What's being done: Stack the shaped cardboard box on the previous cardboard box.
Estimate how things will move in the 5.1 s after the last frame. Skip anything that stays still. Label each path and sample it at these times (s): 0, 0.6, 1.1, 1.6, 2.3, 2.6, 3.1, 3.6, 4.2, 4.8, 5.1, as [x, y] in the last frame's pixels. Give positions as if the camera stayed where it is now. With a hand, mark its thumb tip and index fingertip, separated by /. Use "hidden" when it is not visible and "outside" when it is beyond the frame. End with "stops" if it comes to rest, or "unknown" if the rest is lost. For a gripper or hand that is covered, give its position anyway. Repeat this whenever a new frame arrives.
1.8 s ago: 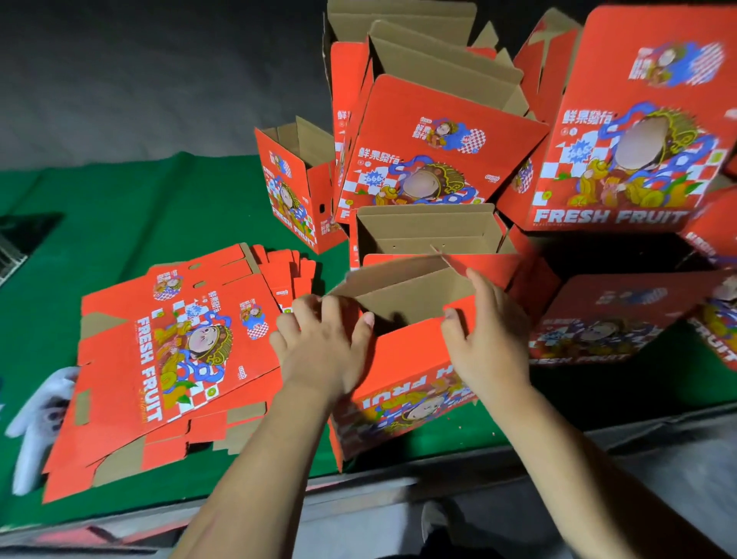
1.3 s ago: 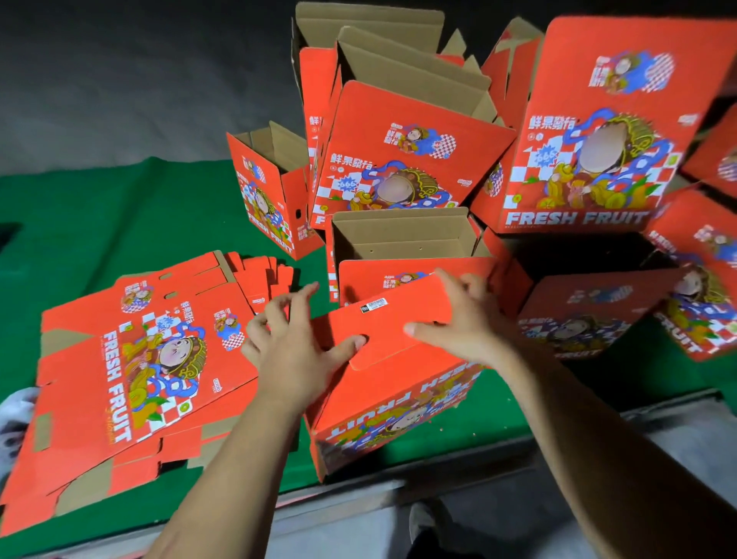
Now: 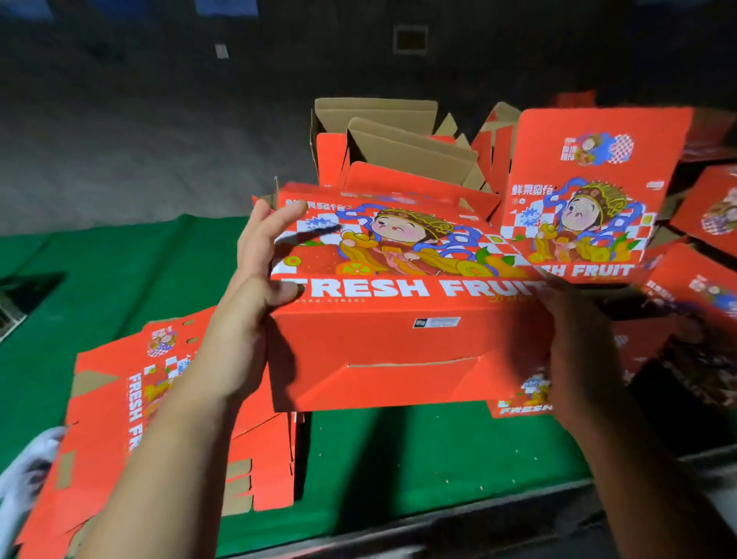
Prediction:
red Fresh Fruit cardboard box: [409, 294] [435, 99] [421, 80] [390, 83] [379, 133] [402, 150] [422, 95] [429, 85] [421, 123] stops
red Fresh Fruit cardboard box: [416, 317] [416, 317] [416, 317] [416, 317] [416, 317] [416, 317] [416, 317] [416, 317] [416, 317] [416, 317] [400, 335]
right hand: [539, 289]/[526, 271] [602, 73]/[588, 67] [505, 123]/[502, 114] [454, 135]/[483, 122] [428, 185]/[447, 170] [454, 191]/[460, 180] [479, 140]/[473, 141] [527, 41]/[512, 92] [445, 162]/[481, 95] [313, 363]/[292, 329] [336, 402]/[343, 378]

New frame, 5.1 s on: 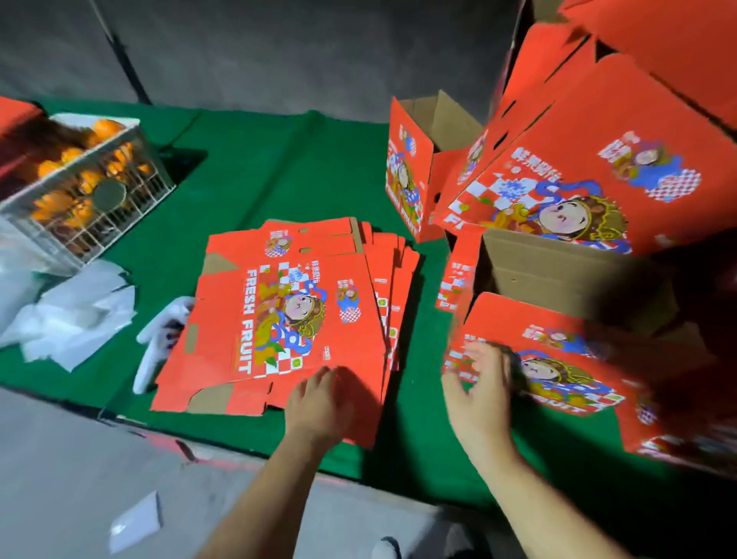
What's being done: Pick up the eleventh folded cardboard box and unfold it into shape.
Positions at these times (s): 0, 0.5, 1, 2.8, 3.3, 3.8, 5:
red Fresh Fruit cardboard box: [558, 328] [553, 302] [586, 295] [578, 228] [647, 273] stops
red Fresh Fruit cardboard box: [276, 317] [276, 317] [276, 317] [276, 317] [276, 317] [312, 347] [396, 321]
left hand: [349, 399]/[342, 369] [487, 339]/[452, 285] [516, 321]/[490, 280] [505, 219]/[514, 231] [458, 320]/[463, 306] [379, 437]/[386, 404] [337, 431]/[330, 412]
right hand: [448, 374]/[464, 352] [573, 339]/[561, 339] [599, 327]/[590, 336] unknown

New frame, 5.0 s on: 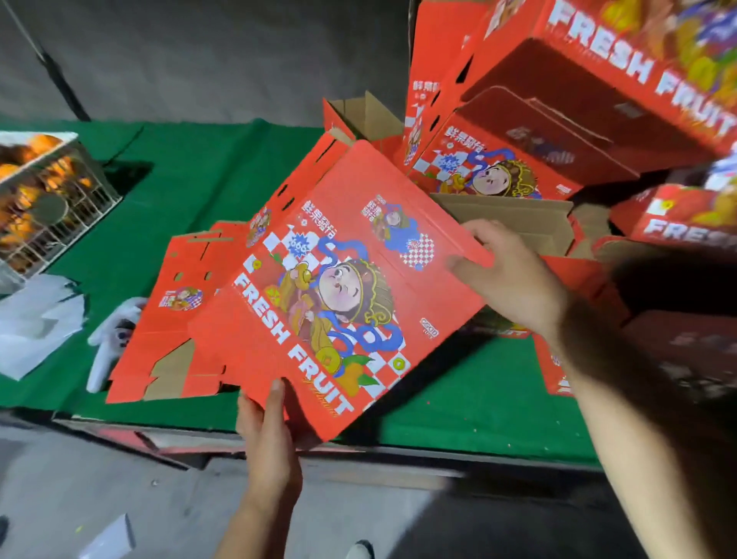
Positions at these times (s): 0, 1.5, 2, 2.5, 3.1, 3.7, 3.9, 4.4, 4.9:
red Fresh Fruit cardboard box: [334, 294] [250, 178] [346, 258] [443, 340] [454, 333] [449, 331] [455, 329] [455, 334] [456, 354]
left hand: [277, 382]/[272, 369] [44, 284]/[140, 269] unknown
right hand: [449, 259]/[444, 242] [278, 147]/[262, 100] unknown

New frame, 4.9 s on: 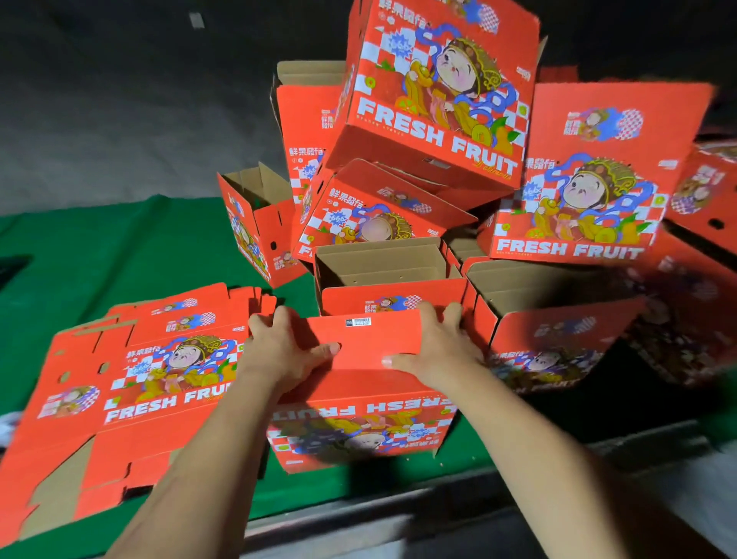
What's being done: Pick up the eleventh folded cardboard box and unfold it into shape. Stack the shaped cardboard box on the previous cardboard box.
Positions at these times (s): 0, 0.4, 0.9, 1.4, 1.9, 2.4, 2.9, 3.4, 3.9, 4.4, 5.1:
red Fresh Fruit cardboard box: [363, 386] [369, 386] [492, 283] [608, 187] [570, 206] [531, 212] stops
red Fresh Fruit cardboard box: [132, 392] [132, 392] [132, 392] [132, 392] [132, 392] [132, 392] [159, 405] [178, 409] [204, 381] [244, 366] [274, 382]
left hand: [336, 343]/[293, 323] [258, 311]/[257, 317] unknown
right hand: [381, 357]/[419, 307] [429, 303]/[452, 294] unknown

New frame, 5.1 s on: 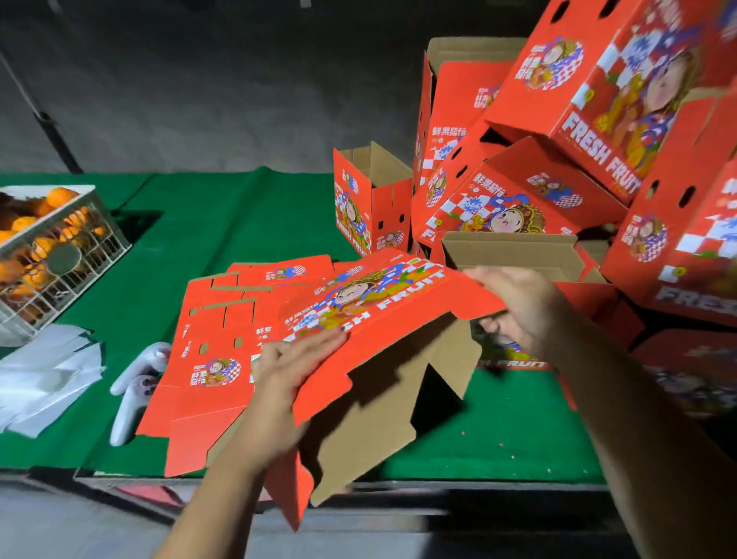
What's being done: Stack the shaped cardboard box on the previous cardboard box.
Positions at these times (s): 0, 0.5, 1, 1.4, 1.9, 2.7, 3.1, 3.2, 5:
red Fresh Fruit cardboard box: [368, 357] [486, 345] [557, 331] [540, 317] [585, 336] [575, 307] [562, 300] [570, 298] [536, 382]
left hand: [334, 379]/[343, 329] [424, 328]/[408, 306] [507, 364]/[425, 324] [363, 268]/[356, 274] [459, 351]/[421, 312] [420, 325]/[425, 326] [408, 316]/[388, 271] [419, 322]/[427, 273] [405, 305]/[411, 317]
right hand: [473, 272]/[462, 277] [518, 328]/[536, 288] [580, 375]/[589, 354] [627, 300]/[633, 296] [586, 321]/[577, 308] [637, 307]/[599, 318] [580, 330]/[630, 267] [584, 332]/[629, 268] unknown

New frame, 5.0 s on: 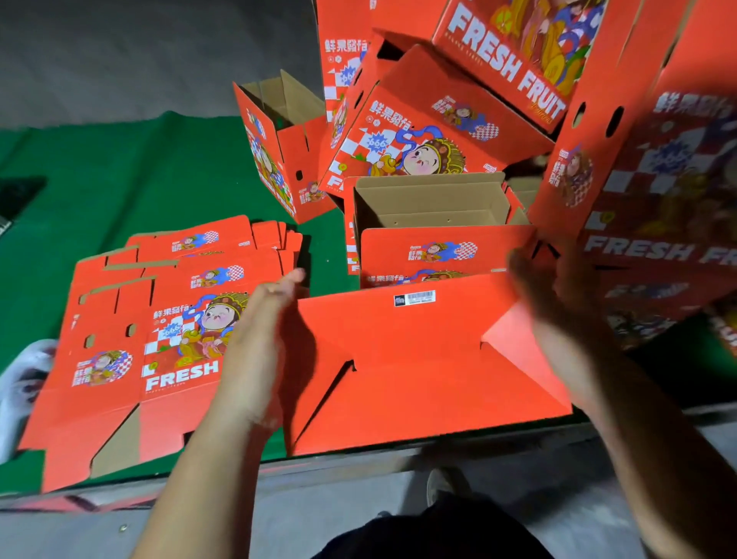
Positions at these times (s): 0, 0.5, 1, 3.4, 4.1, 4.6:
red Fresh Fruit cardboard box: [420, 363] [406, 364] [393, 365] [566, 291] [575, 293] [575, 293]

